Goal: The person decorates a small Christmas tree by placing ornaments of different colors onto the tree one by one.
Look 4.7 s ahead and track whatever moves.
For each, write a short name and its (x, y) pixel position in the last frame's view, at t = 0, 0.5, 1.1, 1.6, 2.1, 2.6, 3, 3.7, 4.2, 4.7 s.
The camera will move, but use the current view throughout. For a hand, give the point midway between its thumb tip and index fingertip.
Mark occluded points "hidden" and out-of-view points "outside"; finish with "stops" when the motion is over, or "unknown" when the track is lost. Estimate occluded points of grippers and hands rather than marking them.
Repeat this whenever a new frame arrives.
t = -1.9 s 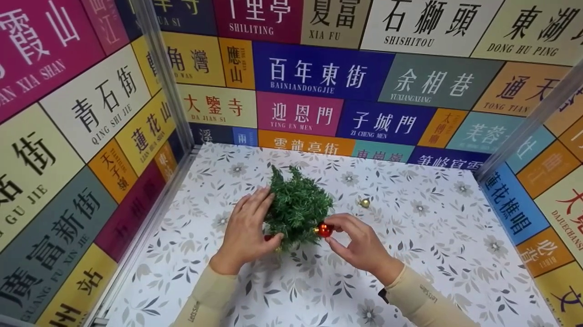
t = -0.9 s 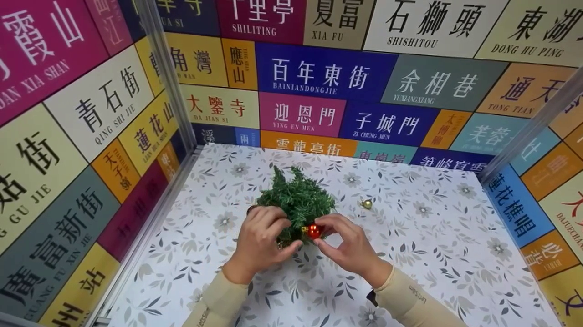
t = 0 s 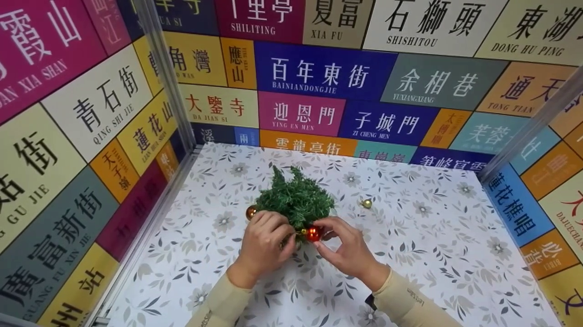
red ball ornament: (313, 234) (305, 241) (297, 246) (297, 250) (303, 236) stops
left hand: (298, 228) (298, 226) (297, 227) (301, 228) (299, 218) (297, 213) (298, 210) (296, 215) (296, 214) (297, 206)
right hand: (320, 229) (314, 235) (308, 235) (306, 236) (313, 222) (312, 217) (313, 212) (311, 219) stops

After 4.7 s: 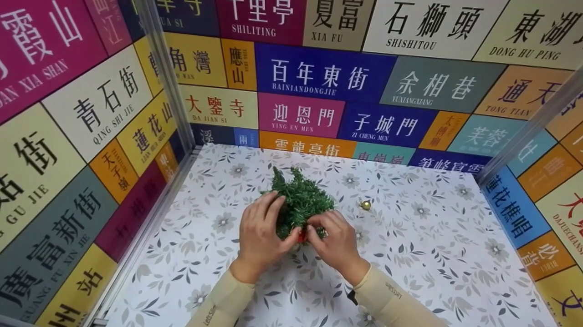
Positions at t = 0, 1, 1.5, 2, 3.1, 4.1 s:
left hand: (297, 207) (300, 208) (300, 208) (298, 208) (290, 205) (284, 200)
right hand: (315, 219) (353, 229) (370, 228) (369, 226) (374, 204) (368, 201)

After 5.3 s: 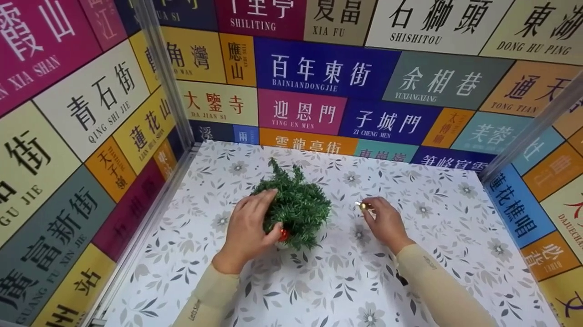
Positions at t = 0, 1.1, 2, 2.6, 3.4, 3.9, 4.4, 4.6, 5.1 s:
small gold ball ornament: (363, 206) (343, 221) (324, 228) (316, 229) (315, 234) (311, 247) stops
left hand: (284, 202) (284, 201) (289, 202) (305, 221) (302, 223) (304, 228) stops
right hand: (367, 202) (348, 218) (331, 225) (322, 226) (321, 230) (320, 241) (315, 237) (312, 236) (316, 242)

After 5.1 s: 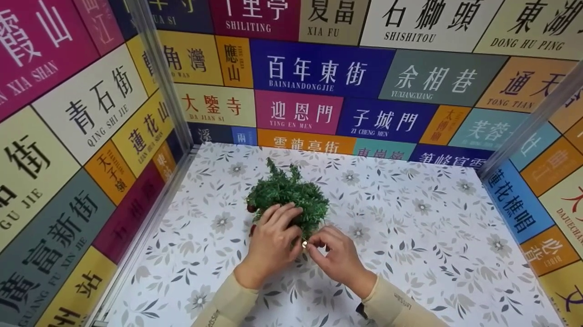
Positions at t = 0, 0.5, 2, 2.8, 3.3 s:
right hand: (314, 240) (319, 232) (319, 225) (321, 221) (318, 230)

